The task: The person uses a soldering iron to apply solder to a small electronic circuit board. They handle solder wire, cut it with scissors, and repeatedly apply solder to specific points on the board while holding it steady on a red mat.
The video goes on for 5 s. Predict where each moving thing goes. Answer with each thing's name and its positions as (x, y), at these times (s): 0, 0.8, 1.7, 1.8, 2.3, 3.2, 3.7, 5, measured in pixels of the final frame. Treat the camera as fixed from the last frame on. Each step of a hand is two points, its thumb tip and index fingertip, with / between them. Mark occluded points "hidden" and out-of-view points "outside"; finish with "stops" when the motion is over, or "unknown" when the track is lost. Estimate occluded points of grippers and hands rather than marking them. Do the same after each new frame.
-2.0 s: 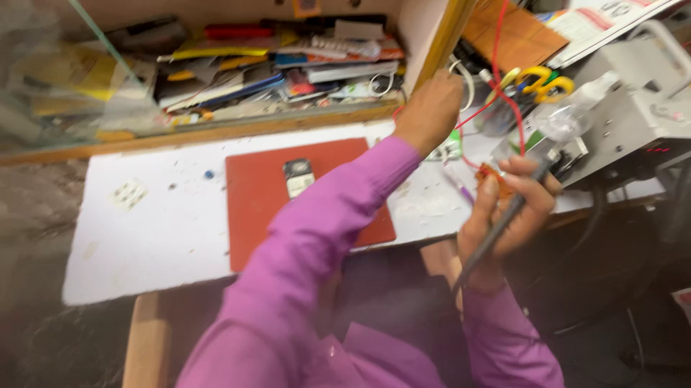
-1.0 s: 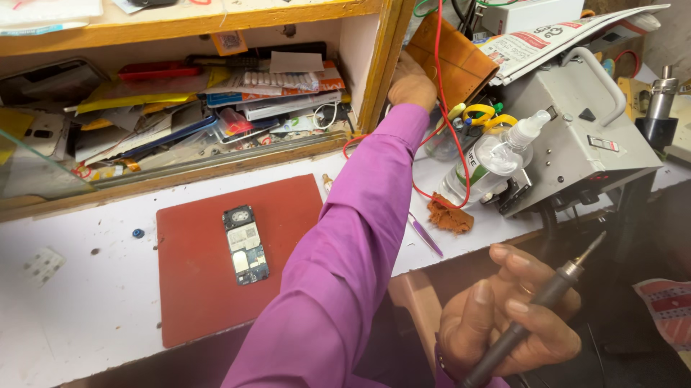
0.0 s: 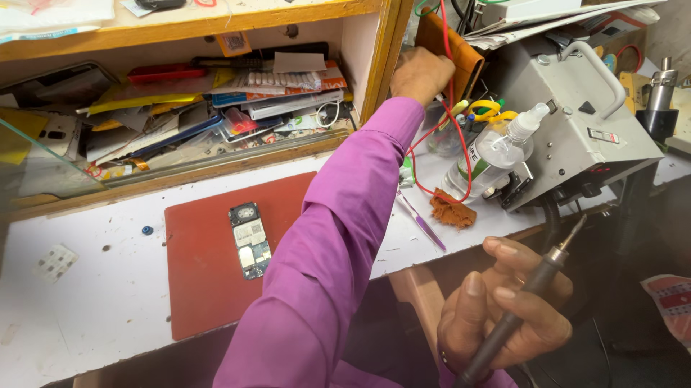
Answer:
dark gray soldering iron: (523, 302) (392, 227) (329, 221) (327, 216) (324, 211) (349, 192) (379, 229) (375, 223)
round yellow flux jar: hidden (301, 175) (281, 205) (282, 203) (284, 207) (288, 195) (296, 188) (284, 184)
jar lid with red label: hidden (310, 167) (305, 197) (303, 197) (308, 204) (336, 175) stops
left hand: (438, 59)/(418, 65) (300, 173)/(298, 158) (300, 225)/(286, 179) (303, 228)/(286, 181) (298, 232)/(287, 184) (298, 226)/(284, 177) (296, 212)/(291, 165) (278, 192)/(261, 155)
right hand: (480, 271)/(523, 288) (362, 212)/(369, 197) (286, 219)/(306, 195) (290, 222)/(308, 199) (290, 224)/(304, 201) (322, 195)/(335, 177) (348, 206)/(342, 194) (381, 208)/(365, 210)

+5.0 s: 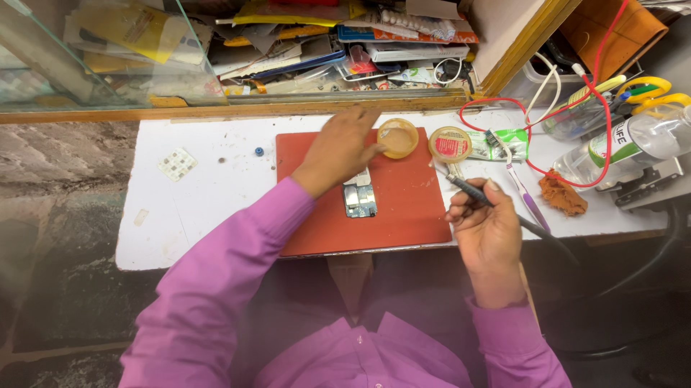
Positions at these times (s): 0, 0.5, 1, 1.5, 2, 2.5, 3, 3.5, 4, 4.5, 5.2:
dark gray soldering iron: (483, 198) (435, 219) (446, 213) (449, 198) (416, 245) (419, 259) (422, 275) (453, 288) (461, 271) (464, 278) (426, 253)
left hand: (386, 146)/(379, 105) (314, 213)/(312, 189) stops
right hand: (493, 185)/(474, 183) (409, 203)/(407, 192) (430, 200)/(422, 195) (435, 186)/(428, 188) (409, 240)/(398, 226) (406, 269)/(397, 247) (421, 282)/(410, 273) (444, 281)/(441, 267) (471, 262)/(454, 253) (474, 266)/(455, 259) (416, 244)/(417, 229)

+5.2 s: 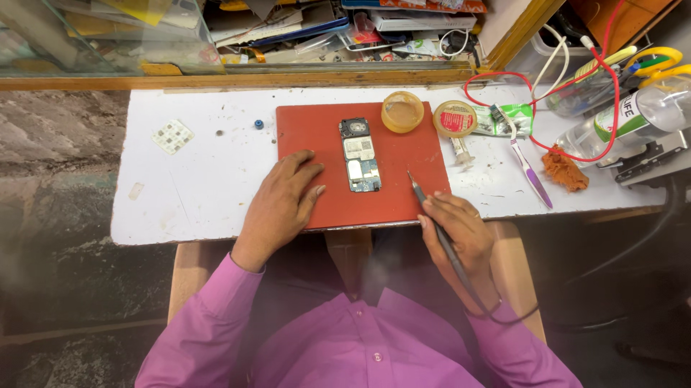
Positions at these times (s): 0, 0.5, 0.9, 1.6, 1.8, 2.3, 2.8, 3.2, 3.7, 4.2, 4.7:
dark gray soldering iron: (436, 224) (446, 260) (447, 219) (440, 244) (443, 257) (479, 251) (474, 230) (511, 239) (638, 232) (460, 225) (441, 228)
left hand: (321, 188)/(318, 167) (321, 190)/(318, 168) (321, 190)/(318, 168) (321, 190)/(319, 168) (321, 190)/(319, 168) (321, 190)/(318, 168) (321, 190)/(318, 169) (387, 222)/(382, 191) (506, 306)/(510, 266) (367, 155)/(336, 106) (369, 153)/(344, 113)
right hand: (426, 216)/(428, 201) (438, 252)/(439, 238) (436, 212)/(440, 202) (434, 243)/(431, 232) (437, 259)/(430, 251) (464, 244)/(466, 232) (472, 220)/(467, 225) (513, 224)/(508, 231) (669, 257)/(653, 245) (439, 223)/(446, 209) (422, 214)/(422, 206)

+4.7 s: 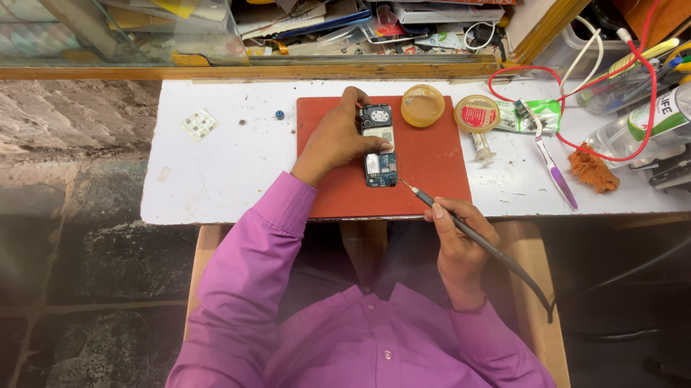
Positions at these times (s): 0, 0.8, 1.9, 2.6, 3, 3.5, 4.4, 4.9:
dark gray soldering iron: (458, 224) (479, 216) (472, 209) (460, 223) (439, 223) (432, 214) (425, 212) (425, 211)
phone circuit board: (379, 145) (382, 155) (380, 150) (384, 153) (380, 127) stops
left hand: (388, 147)/(364, 107) (405, 138)/(389, 93) (385, 142)/(363, 112) (382, 141)/(374, 122) (384, 114)/(385, 84) stops
right hand: (438, 209)/(440, 201) (458, 206)/(469, 192) (459, 199)/(465, 186) (441, 214)/(449, 199) (420, 213)/(428, 201) (411, 196)/(420, 189) (403, 193)/(412, 186) (402, 192)/(411, 185)

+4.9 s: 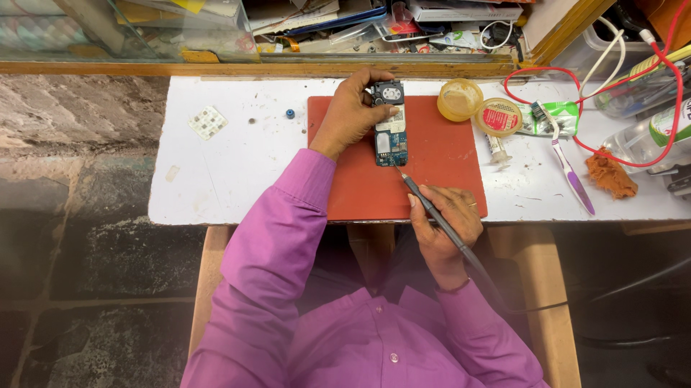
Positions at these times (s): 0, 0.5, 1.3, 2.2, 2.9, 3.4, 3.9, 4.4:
phone circuit board: (390, 123) (389, 123) (360, 163) stops
left hand: (395, 111)/(392, 80) (393, 111)/(389, 80) (356, 171)/(346, 148) stops

